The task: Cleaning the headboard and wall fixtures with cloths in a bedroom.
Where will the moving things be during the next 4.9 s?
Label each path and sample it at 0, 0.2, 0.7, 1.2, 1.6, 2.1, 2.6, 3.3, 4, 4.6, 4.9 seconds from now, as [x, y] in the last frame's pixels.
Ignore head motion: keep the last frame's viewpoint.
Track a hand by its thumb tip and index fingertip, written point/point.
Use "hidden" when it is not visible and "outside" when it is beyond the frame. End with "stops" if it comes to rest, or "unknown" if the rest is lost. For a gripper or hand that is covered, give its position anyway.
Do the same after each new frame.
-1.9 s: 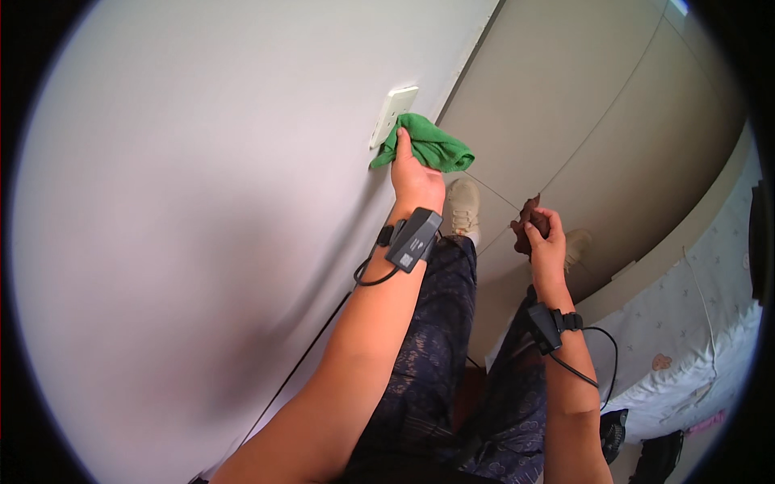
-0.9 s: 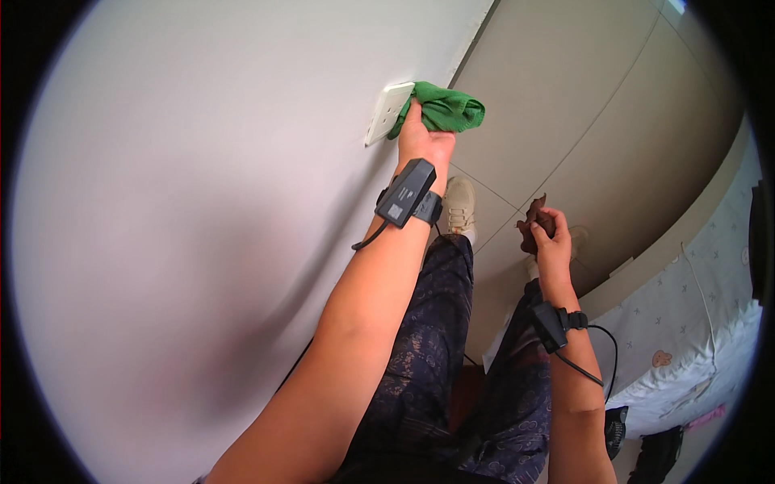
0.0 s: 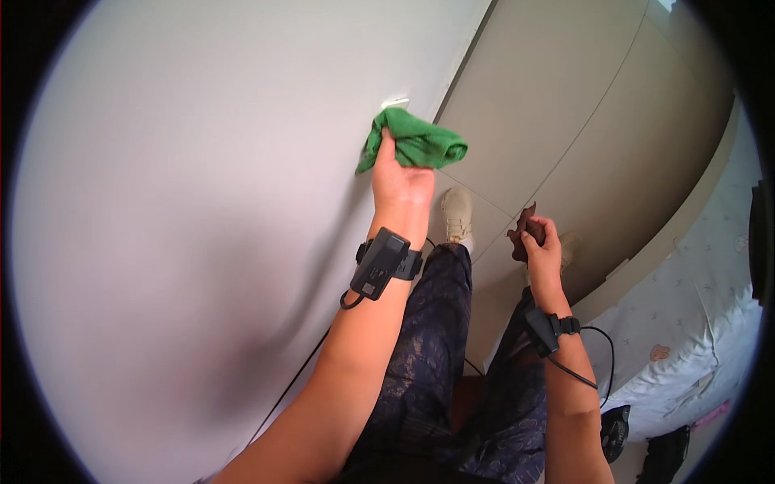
green cloth: [412, 139] [404, 144] [420, 123] [443, 335] outside outside outside hidden outside outside outside
brown cloth: [526, 232] [525, 229] [526, 234] [602, 303] outside hidden hidden hidden hidden hidden hidden
left hand: [385, 125]/[397, 115] [375, 135]/[385, 127] [394, 114]/[401, 108] [424, 313]/[441, 303] outside outside unknown
right hand: [524, 232]/[529, 222] [523, 227]/[529, 216] [524, 232]/[530, 221] [605, 300]/[612, 278] unknown

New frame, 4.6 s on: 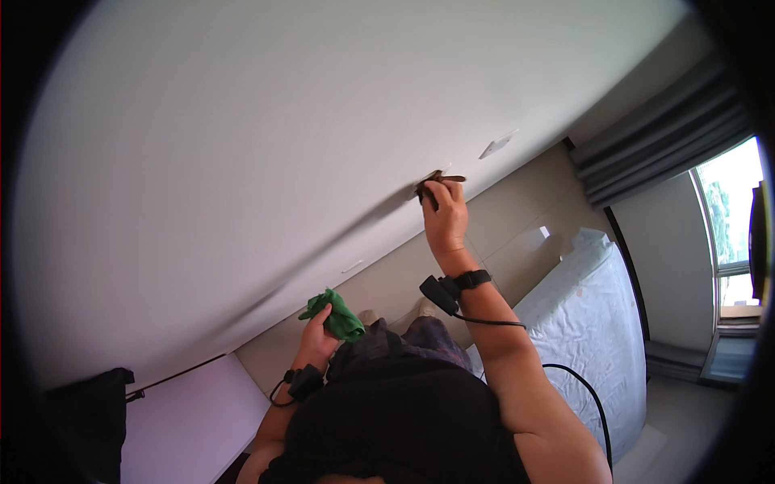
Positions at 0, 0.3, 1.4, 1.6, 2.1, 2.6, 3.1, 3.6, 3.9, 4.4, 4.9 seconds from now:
brown cloth: [434, 185] [435, 183] [439, 176] [442, 175] [424, 181] [433, 184] [429, 187] [427, 190] [426, 189] [421, 190] [406, 198]
right hand: [427, 194]/[429, 184] [428, 190]/[430, 180] [443, 174]/[446, 165] [445, 170]/[450, 163] [422, 183]/[426, 174] [441, 174]/[448, 171] [439, 167]/[444, 168] [439, 165]/[442, 167] [441, 162]/[445, 163] [428, 173]/[431, 174] [425, 176]/[429, 176]

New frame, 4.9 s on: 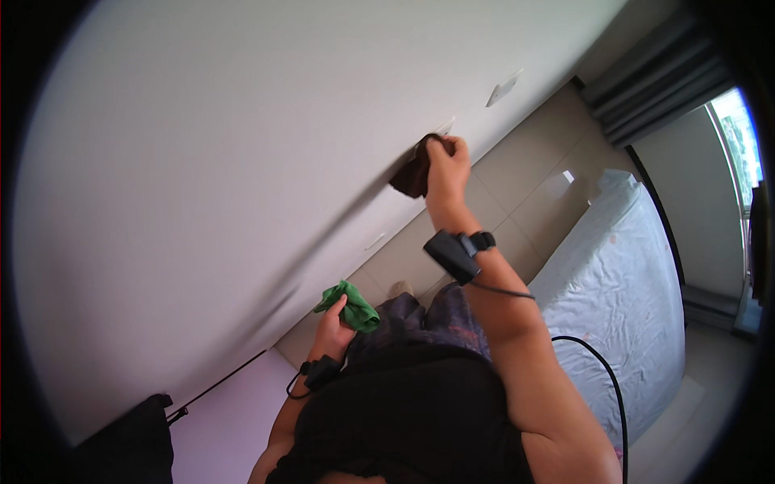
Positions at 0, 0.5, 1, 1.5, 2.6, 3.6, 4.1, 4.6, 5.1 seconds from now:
brown cloth: [417, 167] [435, 144] [425, 153] [429, 149] [436, 148] [408, 178] [401, 180] [418, 166] [406, 163]
right hand: [434, 140]/[437, 139] [448, 124]/[450, 125] [446, 131]/[447, 131] [444, 130]/[447, 130] [446, 129]/[447, 130] [420, 155]/[421, 156] [412, 159]/[413, 157] [426, 145]/[428, 144] [413, 140]/[415, 143]

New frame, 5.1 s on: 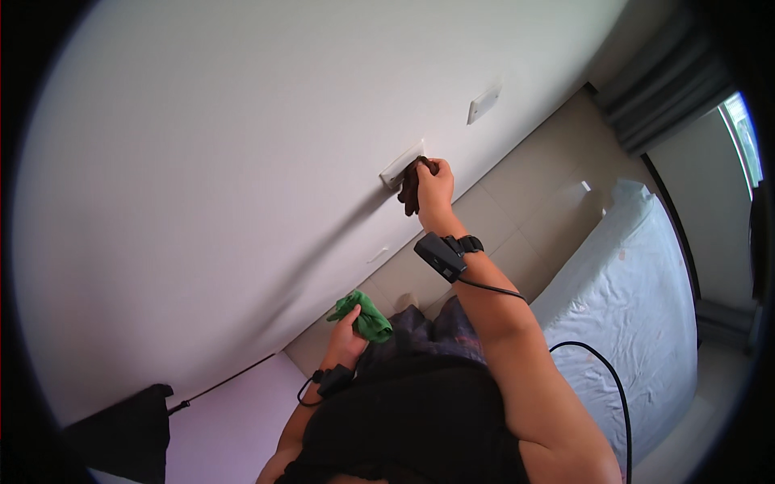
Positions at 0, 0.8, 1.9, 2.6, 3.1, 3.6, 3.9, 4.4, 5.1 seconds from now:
green cloth: [364, 316] [400, 219] [412, 183] [435, 176] [423, 187] [410, 197] [407, 194] [419, 192] [428, 190]
brown cloth: [413, 184] [493, 218] [549, 177] [555, 182] [551, 189] [547, 193] [541, 197] [549, 200] [555, 198]
left hand: [358, 307]/[359, 301] [378, 203]/[386, 199] [385, 177]/[390, 176] [410, 168]/[411, 171] [398, 182]/[402, 181] [383, 197]/[388, 195] [381, 195]/[384, 191] [394, 197]/[399, 192] [404, 188]/[405, 187]
right hand: [419, 162]/[421, 164] [495, 195]/[495, 193] [548, 151]/[548, 150] [553, 160]/[552, 159] [550, 165]/[548, 164] [543, 171]/[542, 170] [539, 174]/[538, 174] [547, 178]/[545, 177] [548, 176]/[548, 175]

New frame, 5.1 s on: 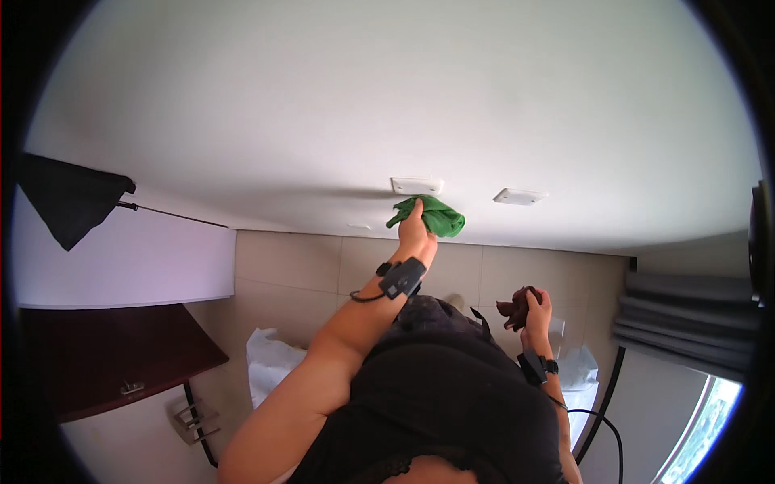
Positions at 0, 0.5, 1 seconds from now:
green cloth: [432, 215] [417, 208] [404, 255]
brown cloth: [517, 309] [515, 286] [505, 220]
left hand: [416, 198]/[418, 198] [398, 194]/[405, 194] [392, 238]/[397, 241]
right hand: [528, 290]/[529, 289] [529, 270]/[527, 267] [520, 198]/[520, 200]

